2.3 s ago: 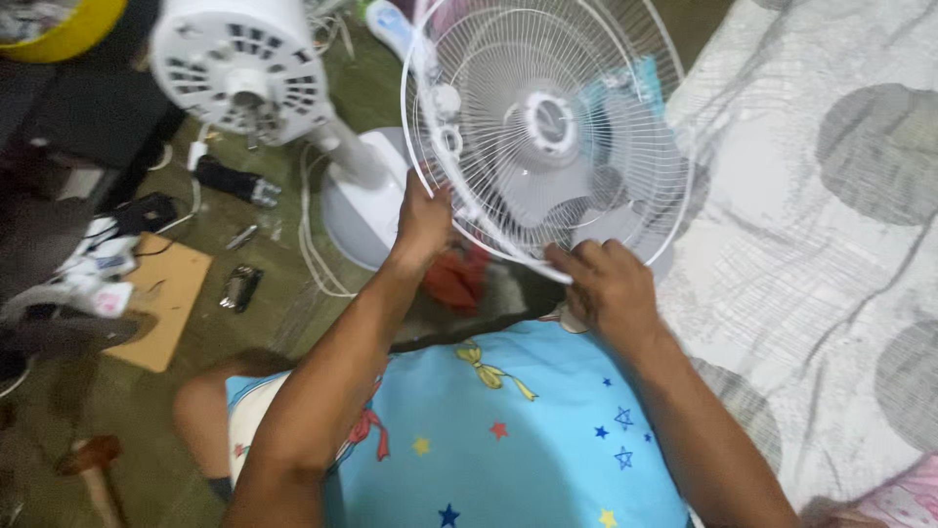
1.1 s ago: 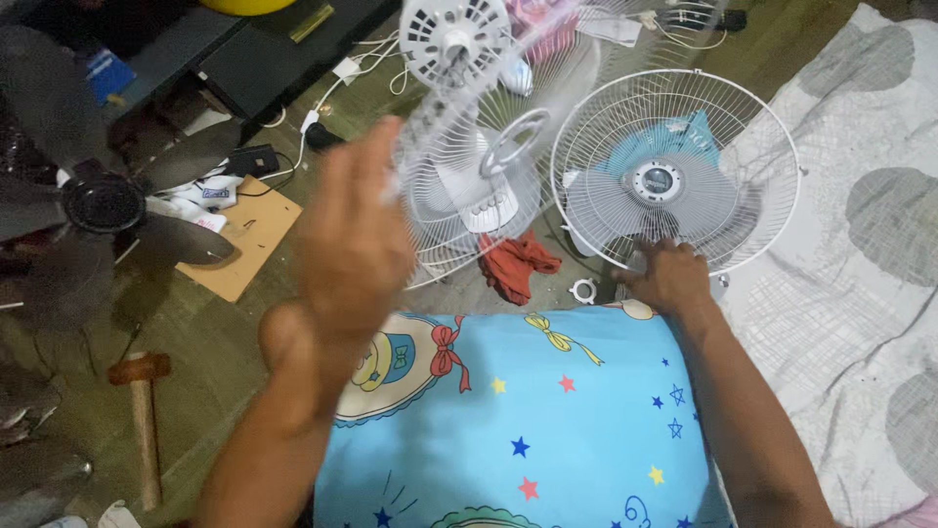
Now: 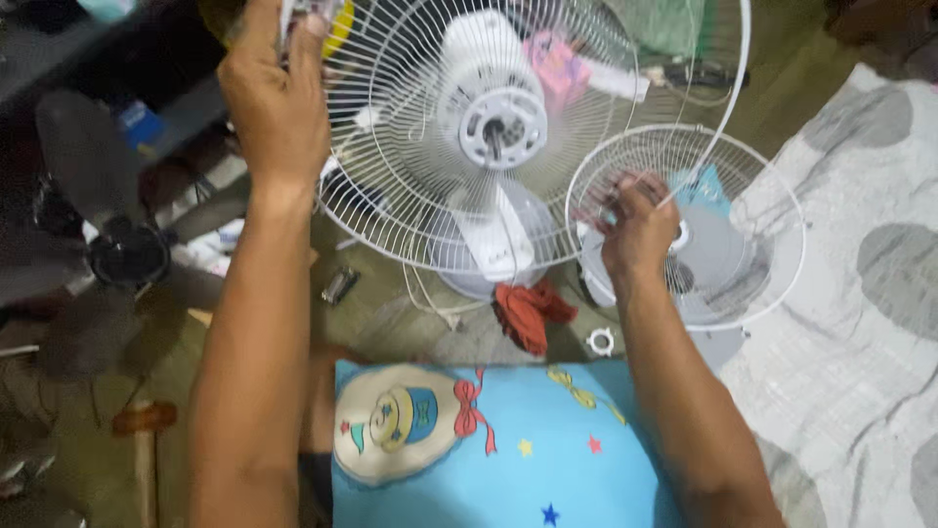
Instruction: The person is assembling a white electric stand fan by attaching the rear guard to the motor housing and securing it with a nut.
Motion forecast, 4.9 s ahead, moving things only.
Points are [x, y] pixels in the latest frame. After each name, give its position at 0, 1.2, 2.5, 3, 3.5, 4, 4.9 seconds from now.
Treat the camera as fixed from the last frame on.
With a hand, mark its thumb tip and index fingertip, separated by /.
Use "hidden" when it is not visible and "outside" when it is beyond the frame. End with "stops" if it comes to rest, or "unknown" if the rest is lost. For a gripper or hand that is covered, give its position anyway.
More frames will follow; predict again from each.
white wire rear fan guard: [513, 114] [520, 89] [516, 87] [515, 78] [510, 96] [510, 91] [511, 80]
white plastic guard nut: [601, 342] [601, 342] [601, 342] [601, 342] [601, 342] [608, 329] [520, 172]
left hand: [316, 12]/outside outside outside outside outside/[308, 43] unknown
right hand: [623, 184]/[632, 174] [612, 194]/[618, 184] [587, 183]/[579, 187] [641, 200]/[606, 205] [688, 237]/[680, 245] [608, 343]/[605, 329] [518, 203]/[529, 158]

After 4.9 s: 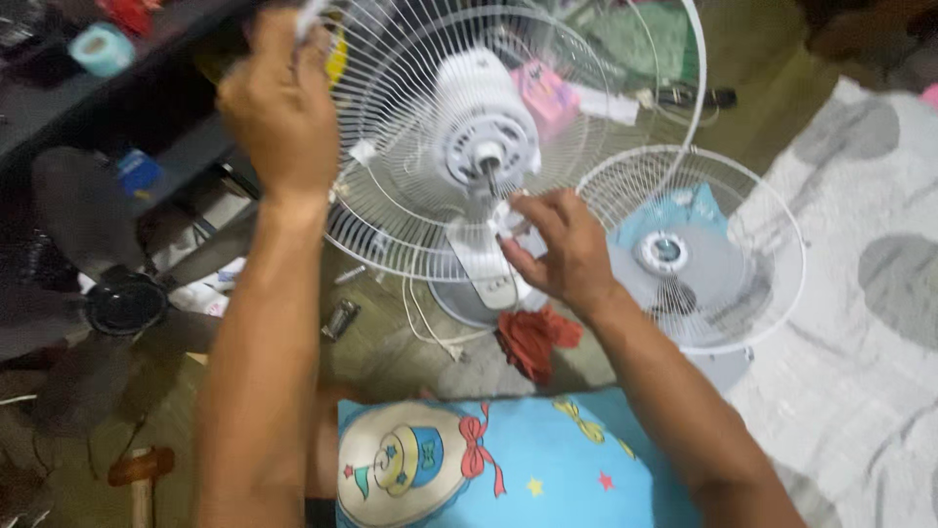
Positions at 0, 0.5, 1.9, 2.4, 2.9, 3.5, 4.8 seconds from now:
white plastic guard nut: [507, 220] [487, 223] hidden hidden [450, 222] [498, 203] [480, 165]
right hand: [507, 243]/[515, 201] [494, 239]/[514, 195] [461, 388]/[433, 379] [490, 371]/[465, 357] [491, 237]/[505, 190] [499, 226]/[536, 202] [483, 187]/[506, 149]

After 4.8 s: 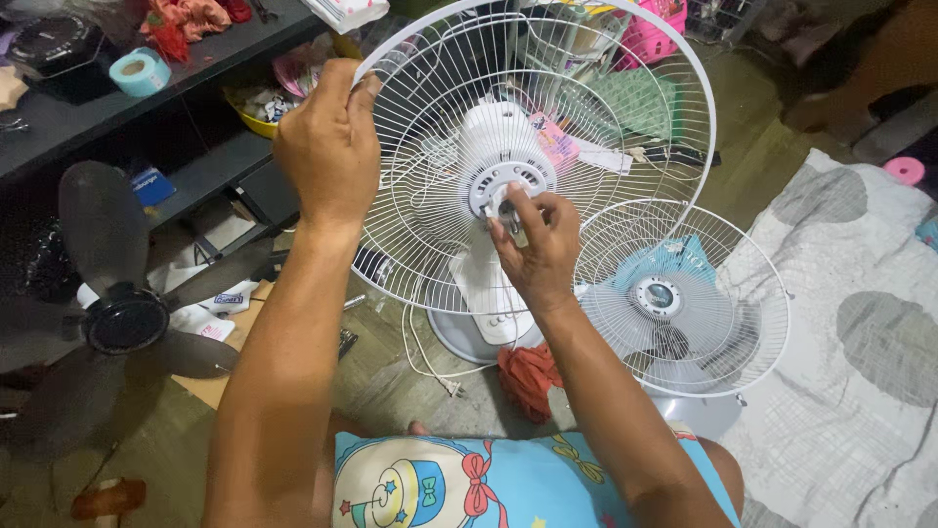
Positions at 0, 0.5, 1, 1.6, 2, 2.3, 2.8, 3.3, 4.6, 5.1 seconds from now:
right hand: [492, 222]/[518, 188] [492, 244]/[532, 199] [499, 230]/[511, 186] [494, 220]/[528, 202] [509, 220]/[511, 203] [499, 226]/[510, 199] [496, 227]/[524, 189] [486, 224]/[533, 194] [493, 225]/[501, 182] [482, 244]/[530, 188]

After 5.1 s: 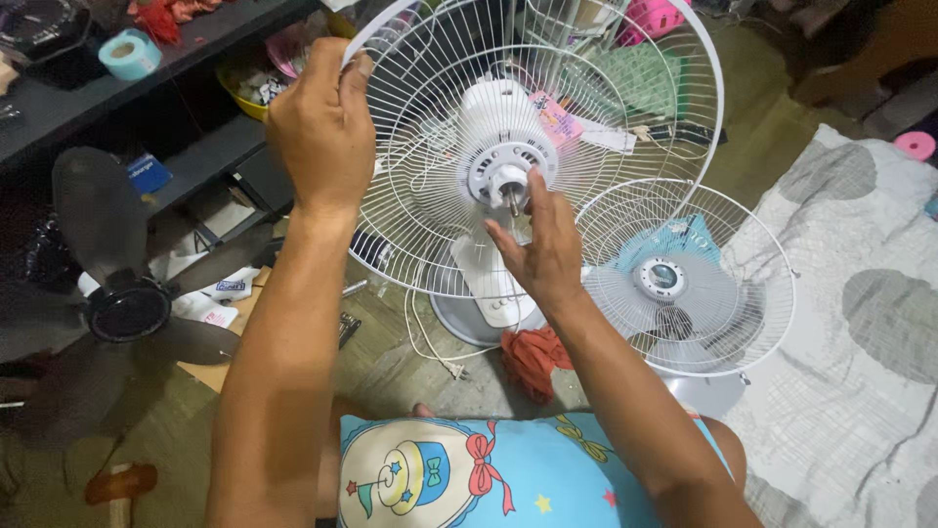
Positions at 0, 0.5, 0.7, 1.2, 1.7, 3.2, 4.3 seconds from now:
right hand: [486, 227]/[534, 168] [502, 242]/[532, 261] [506, 246]/[530, 267] [435, 354]/[421, 364] [539, 267]/[524, 291] [508, 226]/[535, 224] [510, 207]/[464, 193]

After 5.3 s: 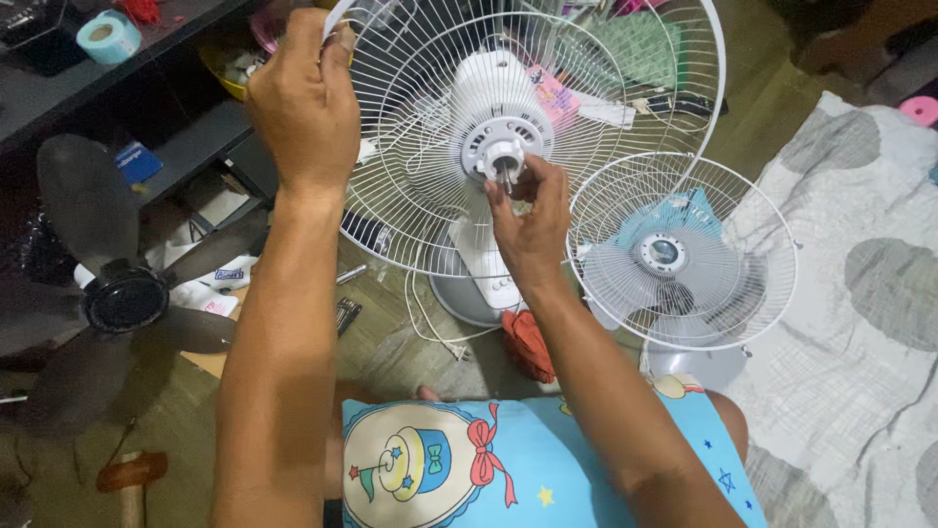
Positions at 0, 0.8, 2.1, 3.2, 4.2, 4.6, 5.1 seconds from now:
left hand: [339, 29]/[339, 21] [348, 31]/outside [349, 28]/[340, 35] stops
right hand: [487, 184]/[523, 154] [505, 190]/[474, 171] [525, 190]/[474, 173] [514, 194]/[528, 177] [509, 187]/[504, 134] [494, 202]/[532, 146] [529, 167]/[490, 143]

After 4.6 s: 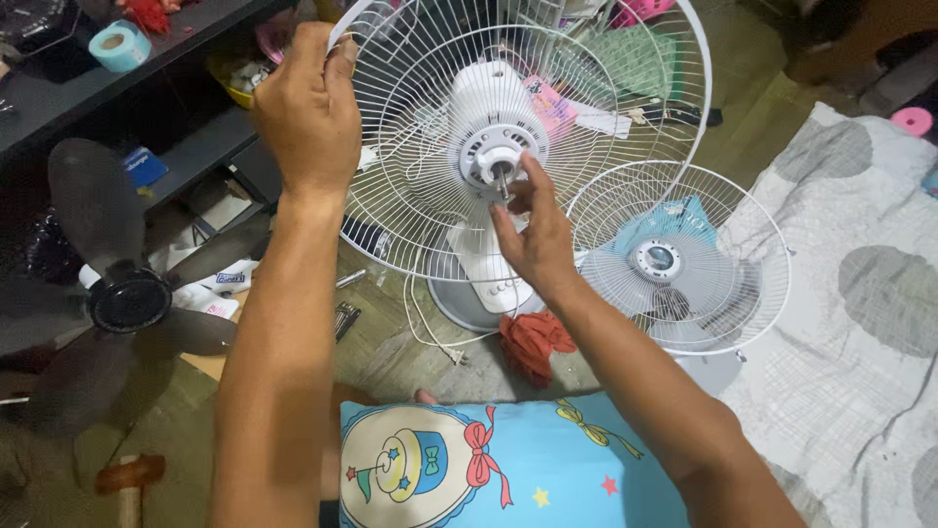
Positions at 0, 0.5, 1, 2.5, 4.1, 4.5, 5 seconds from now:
left hand: [346, 39]/[341, 41] [347, 41]/[345, 43] [347, 44]/[338, 14] [472, 184]/[461, 150] unknown
right hand: [494, 208]/[531, 154] [528, 174]/[490, 152] [496, 183]/[485, 155] [500, 184]/[510, 143] [495, 198]/[527, 150] [500, 202]/[483, 172] [487, 187]/[527, 160]

